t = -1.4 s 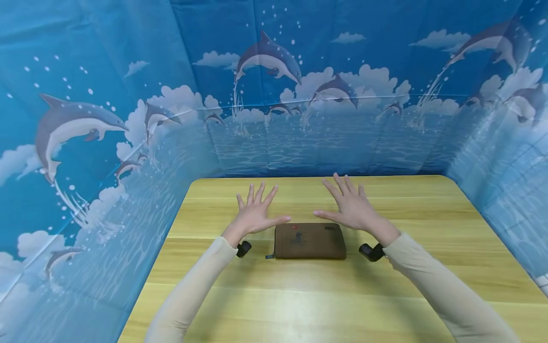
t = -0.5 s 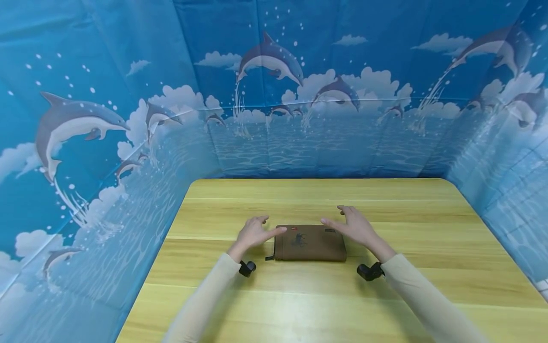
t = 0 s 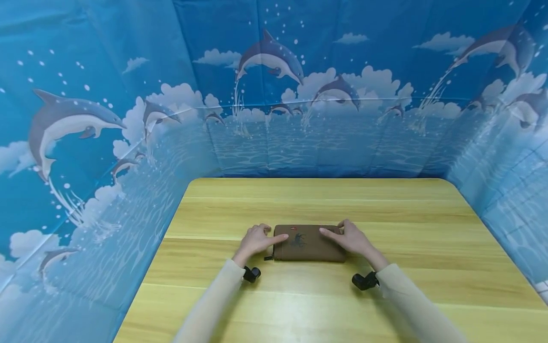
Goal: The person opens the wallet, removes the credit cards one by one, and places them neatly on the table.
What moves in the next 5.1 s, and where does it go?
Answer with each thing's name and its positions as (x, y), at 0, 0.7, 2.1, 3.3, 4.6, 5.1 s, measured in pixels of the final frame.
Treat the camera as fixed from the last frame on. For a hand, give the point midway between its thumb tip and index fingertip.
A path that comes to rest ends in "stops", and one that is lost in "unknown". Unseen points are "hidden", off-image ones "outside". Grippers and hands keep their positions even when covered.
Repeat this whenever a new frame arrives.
left hand: (287, 232) (289, 240) (289, 236) (288, 238) (278, 260) (277, 260)
right hand: (340, 228) (341, 235) (340, 235) (338, 238) (337, 244) (336, 244)

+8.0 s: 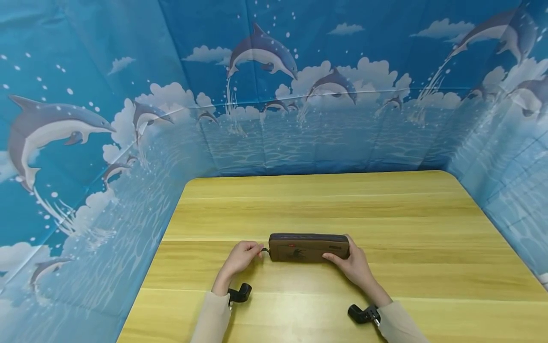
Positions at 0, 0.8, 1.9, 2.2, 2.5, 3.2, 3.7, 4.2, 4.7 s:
left hand: (270, 252) (269, 244) (276, 239) (280, 237) (282, 236) (297, 237) (309, 237) (319, 237) (327, 236)

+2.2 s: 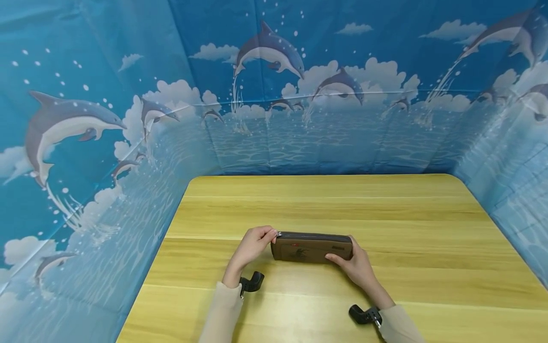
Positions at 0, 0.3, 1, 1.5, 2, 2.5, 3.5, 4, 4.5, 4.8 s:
left hand: (284, 238) (286, 237) (301, 238) (313, 238) (323, 238) (332, 238) (341, 238) (335, 237) (327, 236) (325, 235)

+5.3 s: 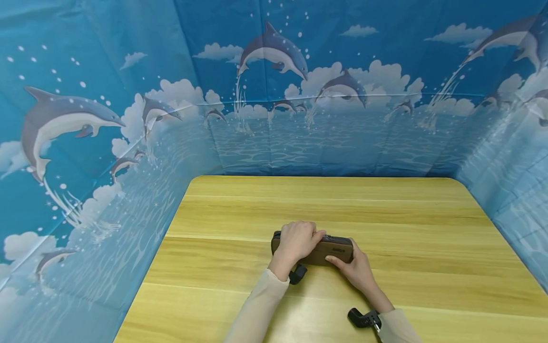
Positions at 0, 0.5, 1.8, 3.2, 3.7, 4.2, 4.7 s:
left hand: (325, 238) (324, 237) (301, 247) stops
right hand: (339, 251) (340, 252) (341, 253) (338, 244) (330, 241) stops

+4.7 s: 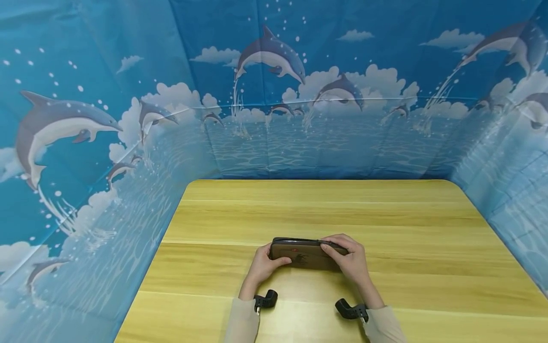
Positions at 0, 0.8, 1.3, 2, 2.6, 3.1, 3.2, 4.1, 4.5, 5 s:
right hand: (331, 245) (334, 241) (338, 242) (343, 237) (347, 240) (349, 239) (349, 240) (364, 243) (363, 249) (364, 252)

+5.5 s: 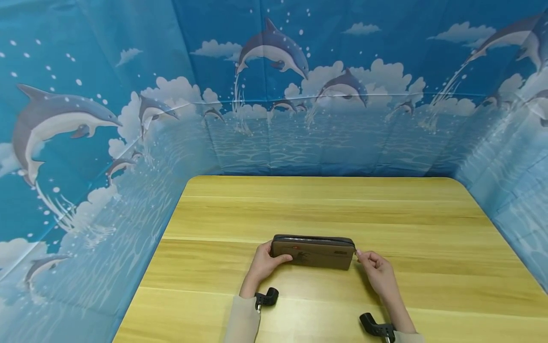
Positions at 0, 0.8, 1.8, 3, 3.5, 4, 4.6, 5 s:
right hand: (365, 256) (364, 264) (366, 271) (367, 271) (367, 246) (358, 245) stops

